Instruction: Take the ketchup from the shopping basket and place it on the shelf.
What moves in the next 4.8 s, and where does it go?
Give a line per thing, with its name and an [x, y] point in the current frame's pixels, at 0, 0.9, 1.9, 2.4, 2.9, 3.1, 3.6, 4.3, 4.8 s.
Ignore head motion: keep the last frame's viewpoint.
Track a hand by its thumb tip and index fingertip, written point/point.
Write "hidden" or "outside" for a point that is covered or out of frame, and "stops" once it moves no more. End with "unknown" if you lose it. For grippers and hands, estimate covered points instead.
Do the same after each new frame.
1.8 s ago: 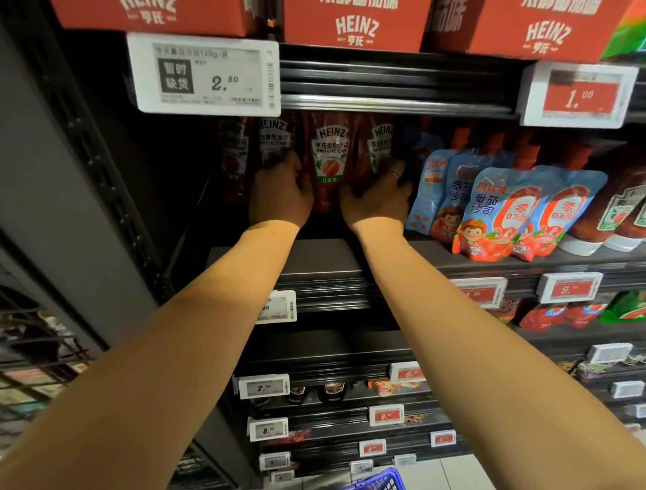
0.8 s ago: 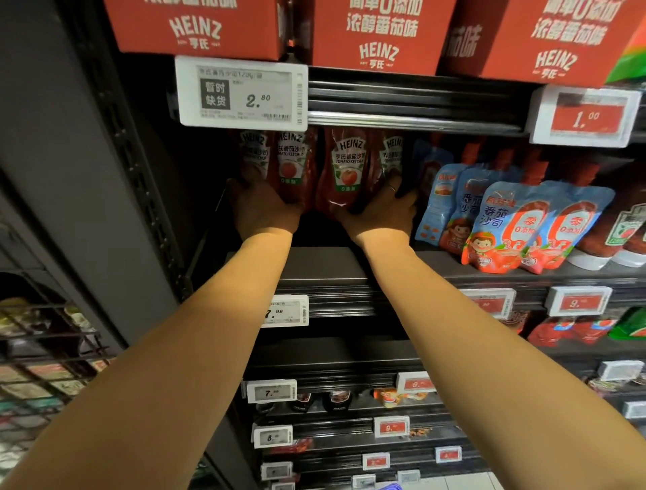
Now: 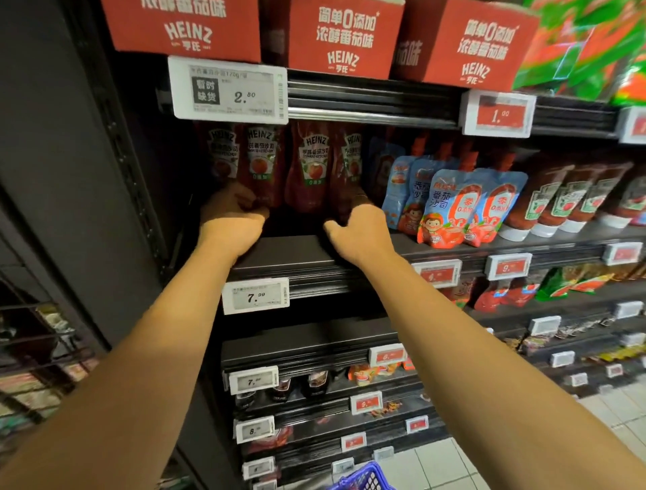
red Heinz ketchup pouch: hidden hidden outside outside outside outside outside [402, 464] [396, 413]
red Heinz ketchup pouch: hidden outside outside outside outside outside outside [464, 461] [485, 396]
left hand: [265, 209]/[258, 201] [273, 401]/[272, 384] outside outside outside outside outside outside/[421, 471] [422, 392]/[419, 389]
right hand: [330, 220]/[345, 221] [433, 392]/[435, 389] outside outside outside outside outside [465, 473]/[444, 458] [485, 390]/[461, 394]

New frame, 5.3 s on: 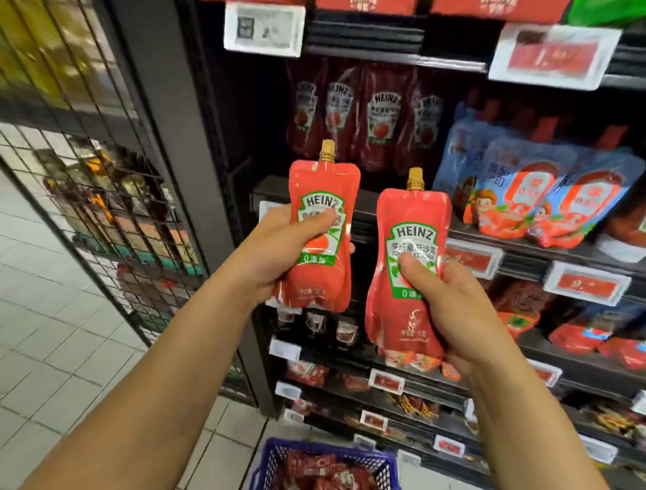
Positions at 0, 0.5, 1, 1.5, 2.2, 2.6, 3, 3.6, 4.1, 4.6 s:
red Heinz ketchup pouch: [320, 232] [294, 143] [308, 139] [308, 133] [305, 125] [309, 125] [308, 124] [306, 123] stops
red Heinz ketchup pouch: [409, 271] [359, 183] [360, 157] [362, 137] [367, 131] [364, 130] [383, 124] stops
left hand: [331, 212]/[339, 221] [296, 124]/[293, 131] [308, 112]/[301, 91] [298, 98]/[290, 81] [316, 155]/[282, 112] [312, 163]/[285, 134] [302, 164]/[287, 139] [303, 165]/[283, 138] [294, 169]/[280, 134] [298, 163]/[280, 134]
right hand: [402, 255]/[387, 261] [355, 161]/[344, 174] [351, 139]/[353, 159] [345, 103]/[376, 118] [349, 165]/[388, 129] [346, 161]/[379, 146] [334, 155]/[357, 141] [331, 159]/[357, 147] [336, 167]/[354, 157] [363, 152]/[433, 140]

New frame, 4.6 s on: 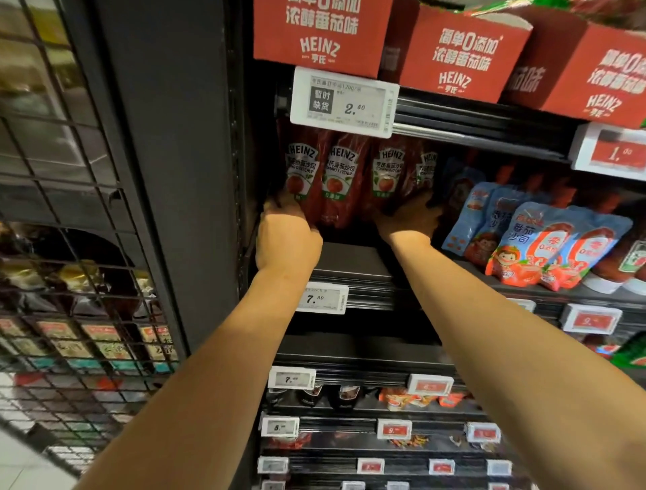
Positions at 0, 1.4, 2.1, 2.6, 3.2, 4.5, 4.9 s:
left hand: [306, 224]/[280, 192] [284, 474]/[295, 468] outside outside outside outside outside
right hand: [367, 206]/[432, 193] outside outside outside outside outside outside

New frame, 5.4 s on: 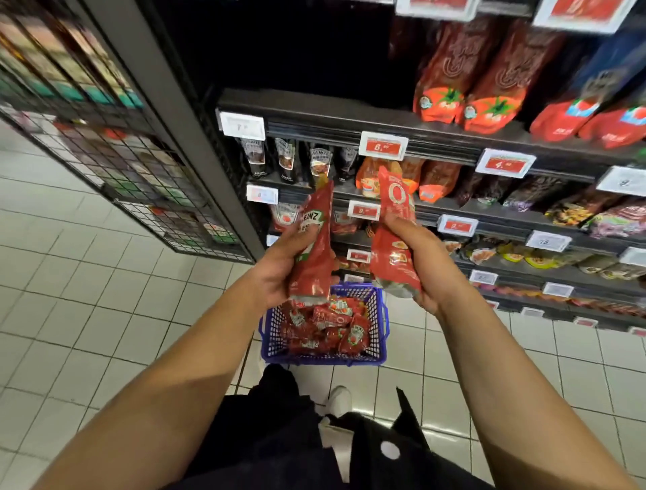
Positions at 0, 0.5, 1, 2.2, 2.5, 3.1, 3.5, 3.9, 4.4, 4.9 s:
red Heinz ketchup pouch: [313, 242] [284, 156] [257, 115] outside outside outside outside outside outside outside
red Heinz ketchup pouch: [396, 232] [303, 155] [281, 108] outside outside outside outside outside outside outside
left hand: [321, 232]/[325, 231] [310, 158]/[308, 148] [266, 106]/[260, 84] outside outside outside outside outside outside outside
right hand: [382, 220]/[375, 222] [288, 139]/[319, 107] [269, 135]/[269, 90] outside outside outside outside outside outside outside

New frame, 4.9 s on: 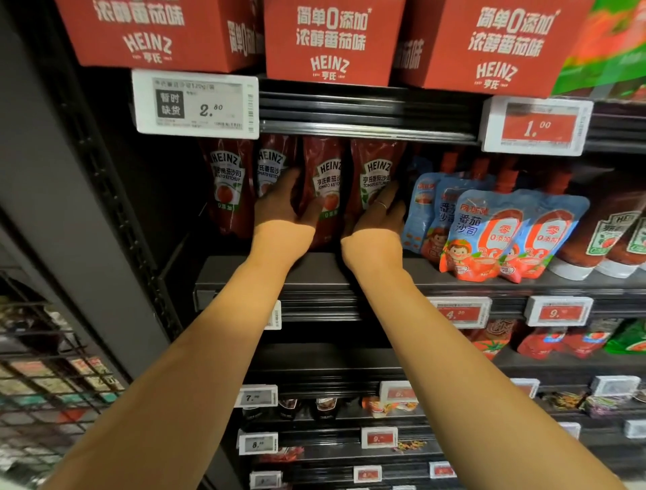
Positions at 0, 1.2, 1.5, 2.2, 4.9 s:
left hand: [323, 199]/[307, 173] [291, 221]/[217, 184] [290, 225]/[218, 184] [271, 236]/[229, 194] unknown
right hand: [350, 219]/[400, 181] [322, 222]/[390, 179] [320, 228]/[392, 195] [346, 246]/[373, 249] unknown

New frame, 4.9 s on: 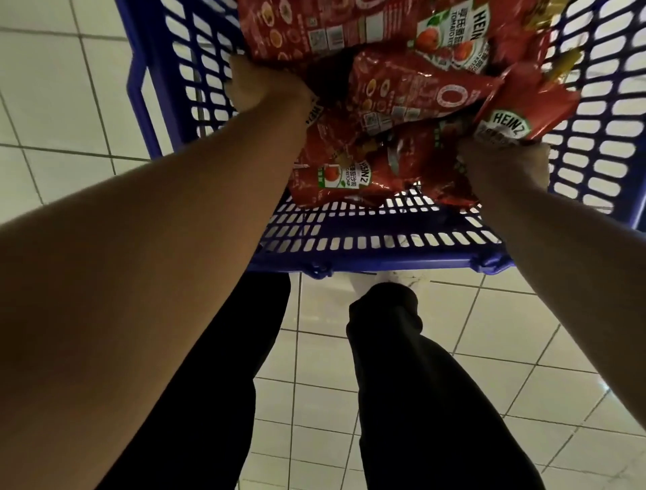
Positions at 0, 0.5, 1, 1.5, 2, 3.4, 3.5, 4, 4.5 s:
red Heinz ketchup pouch: hidden [468, 153] [456, 170] hidden hidden hidden hidden hidden hidden

